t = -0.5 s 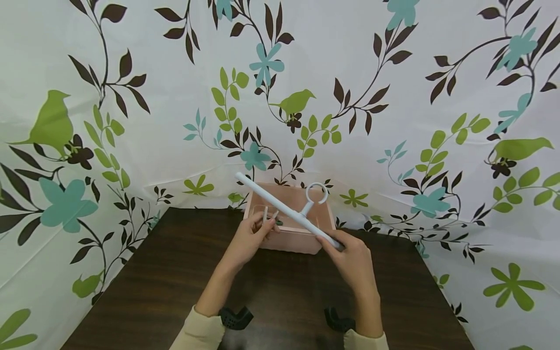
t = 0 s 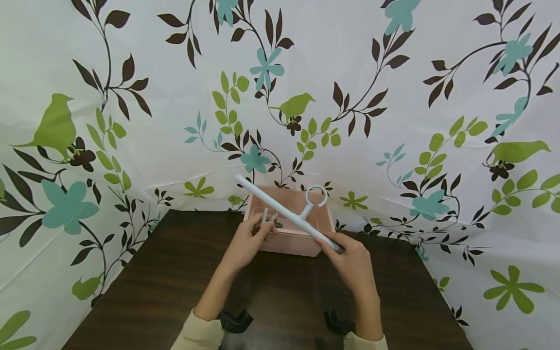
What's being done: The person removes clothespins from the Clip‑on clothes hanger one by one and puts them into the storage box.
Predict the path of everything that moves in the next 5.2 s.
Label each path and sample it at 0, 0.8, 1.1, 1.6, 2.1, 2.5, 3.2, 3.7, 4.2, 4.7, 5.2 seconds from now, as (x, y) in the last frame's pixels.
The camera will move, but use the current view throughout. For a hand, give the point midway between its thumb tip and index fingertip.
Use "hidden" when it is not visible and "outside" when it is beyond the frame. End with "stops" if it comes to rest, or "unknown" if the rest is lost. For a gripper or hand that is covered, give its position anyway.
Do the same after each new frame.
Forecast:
light gray clothespin: (268, 220) (265, 218) (264, 219) (263, 219) (262, 220) (261, 220) (262, 216) (261, 211) (265, 202) stops
left hand: (272, 227) (271, 223) (270, 224) (267, 225) (264, 224) (263, 223) (262, 219) (263, 215) (268, 199) stops

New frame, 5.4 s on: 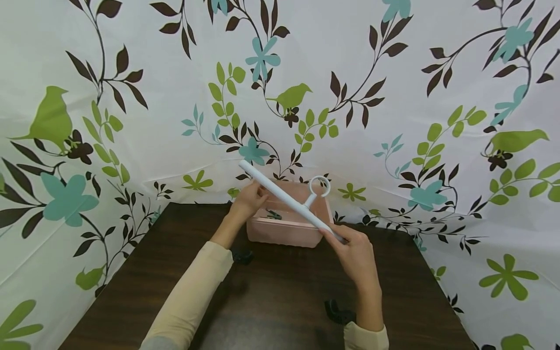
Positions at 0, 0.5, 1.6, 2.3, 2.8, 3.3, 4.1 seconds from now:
pale blue clothes hanger: (297, 206) (290, 212) (296, 229) (278, 239) (278, 260) (282, 270) (283, 264)
left hand: (264, 193) (247, 192) (255, 216) (233, 232) (231, 263) (235, 275) (240, 270)
right hand: (322, 230) (313, 236) (318, 247) (308, 259) (312, 275) (315, 283) (314, 276)

